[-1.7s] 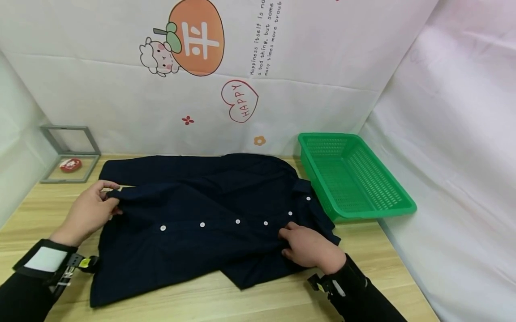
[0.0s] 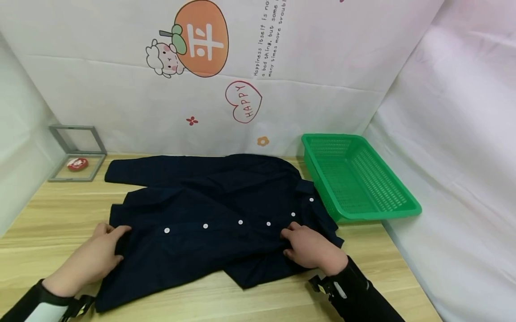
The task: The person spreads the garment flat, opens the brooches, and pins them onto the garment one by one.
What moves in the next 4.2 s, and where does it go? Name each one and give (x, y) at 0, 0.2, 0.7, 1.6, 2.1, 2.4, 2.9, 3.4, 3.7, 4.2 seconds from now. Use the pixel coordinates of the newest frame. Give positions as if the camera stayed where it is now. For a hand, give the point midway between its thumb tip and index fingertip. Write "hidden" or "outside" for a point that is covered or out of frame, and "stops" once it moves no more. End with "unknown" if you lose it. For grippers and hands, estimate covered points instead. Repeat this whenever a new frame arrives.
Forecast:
right hand: (288, 247) (288, 247) (288, 248) (288, 247) (288, 247) (300, 250) (303, 260) (309, 254) (299, 253) (243, 273)

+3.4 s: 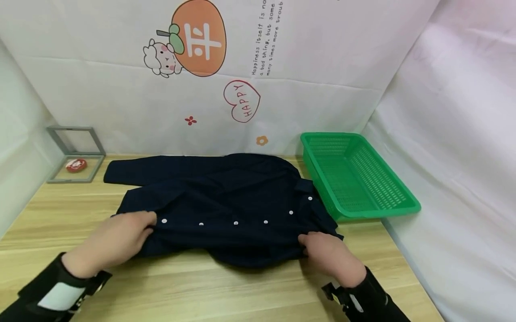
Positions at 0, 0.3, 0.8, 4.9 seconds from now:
left hand: (158, 233) (157, 208) (189, 226) (248, 260)
right hand: (309, 252) (299, 252) (243, 272) unknown

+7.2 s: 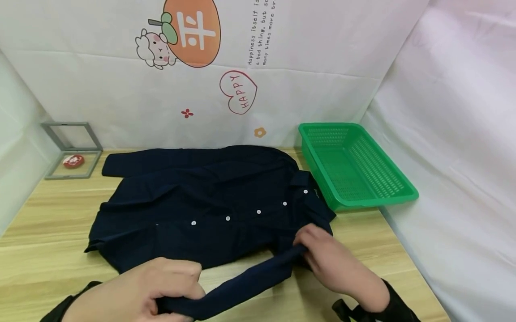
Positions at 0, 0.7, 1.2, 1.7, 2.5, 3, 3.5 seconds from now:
left hand: (202, 308) (207, 312) (205, 311) (185, 297) (142, 199) unknown
right hand: (304, 252) (273, 274) (312, 265) (306, 287) (274, 210) stops

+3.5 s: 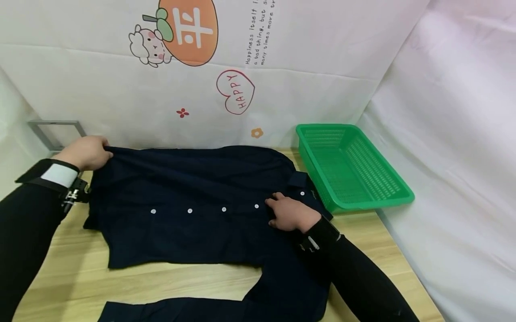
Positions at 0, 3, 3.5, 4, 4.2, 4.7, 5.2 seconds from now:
right hand: (271, 212) (284, 208) (284, 210) (279, 256) (278, 257) (281, 237) (281, 238)

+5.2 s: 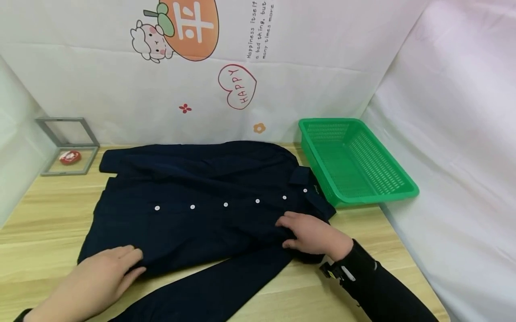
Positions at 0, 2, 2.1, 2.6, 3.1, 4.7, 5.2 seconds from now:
navy button-up shirt: (214, 209) (212, 212) (213, 212) (213, 210) (212, 209) (210, 219) (210, 219)
right hand: (283, 232) (297, 256) (285, 243) (276, 224) (280, 207) (319, 257) (315, 252)

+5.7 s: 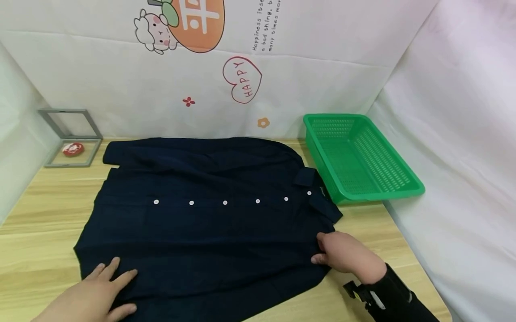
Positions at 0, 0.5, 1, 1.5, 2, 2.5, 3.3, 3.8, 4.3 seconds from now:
left hand: (141, 292) (139, 218) (135, 172) (139, 170) (171, 159) (172, 152) (166, 155) (160, 151) (154, 156)
right hand: (321, 256) (292, 201) (270, 163) (270, 165) (268, 164) (230, 160) (264, 158) (279, 158) (282, 164)

